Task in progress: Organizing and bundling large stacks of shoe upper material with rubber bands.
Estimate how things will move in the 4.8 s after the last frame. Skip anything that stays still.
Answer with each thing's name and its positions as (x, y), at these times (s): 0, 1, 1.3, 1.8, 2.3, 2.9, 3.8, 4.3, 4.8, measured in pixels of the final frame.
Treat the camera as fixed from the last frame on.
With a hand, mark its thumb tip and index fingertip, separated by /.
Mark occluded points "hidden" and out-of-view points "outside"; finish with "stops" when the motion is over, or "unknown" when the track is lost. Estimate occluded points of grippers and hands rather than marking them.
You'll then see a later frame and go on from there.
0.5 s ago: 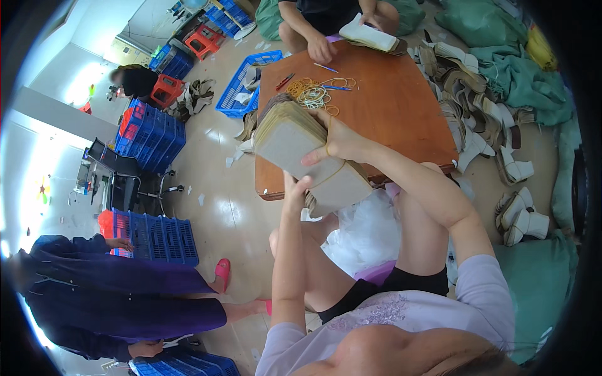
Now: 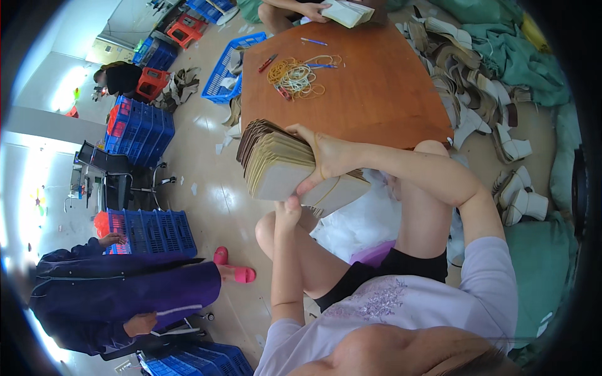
stack of beige shoe upper pieces: (299, 167) (336, 207) (314, 209) (305, 212) (302, 212) (304, 212) (303, 211) (307, 208) (303, 191)
yellow rubber band: (322, 183) (319, 204) (281, 224) (272, 226) (257, 219) (280, 250) (295, 251) (300, 245) (300, 216)
left hand: (279, 190)/(269, 162) (323, 200)/(292, 208) (267, 212)/(247, 229) (269, 216)/(259, 231) (262, 230)/(249, 235) (309, 251)/(283, 253) (298, 243)/(280, 259) (312, 242)/(296, 250) (291, 217)/(291, 228)
right hand: (303, 195)/(282, 135) (342, 223)/(295, 190) (326, 228)/(279, 195) (320, 236)/(275, 200) (317, 237)/(275, 205) (322, 235)/(277, 204) (317, 232)/(277, 198) (317, 230)/(280, 191) (303, 203)/(277, 156)

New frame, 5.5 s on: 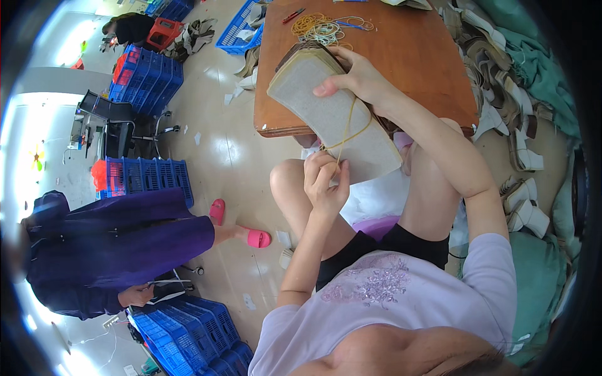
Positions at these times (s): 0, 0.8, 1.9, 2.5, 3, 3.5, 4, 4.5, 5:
stack of beige shoe upper pieces: (334, 113) (330, 110) (309, 130) (299, 126) (287, 131) (301, 128) (319, 118) (310, 121) (312, 128)
yellow rubber band: (346, 137) (350, 129) (299, 123) (304, 130) (302, 147) (308, 133) (319, 116) (316, 128) (317, 135)
left hand: (347, 165)/(338, 172) (365, 159)/(327, 118) (303, 145)/(306, 142) (292, 142)/(301, 135) (284, 155)/(292, 137) (309, 145)/(299, 130) (308, 140)/(283, 121) (304, 140)/(292, 138) (308, 147)/(298, 157)
right hand: (320, 96)/(318, 54) (327, 91)/(311, 50) (322, 117)/(322, 117) (335, 141)/(346, 139) (353, 145)/(354, 143) (326, 102)/(322, 68) (342, 118)/(315, 90) (351, 120)/(316, 87) (350, 129)/(316, 83)

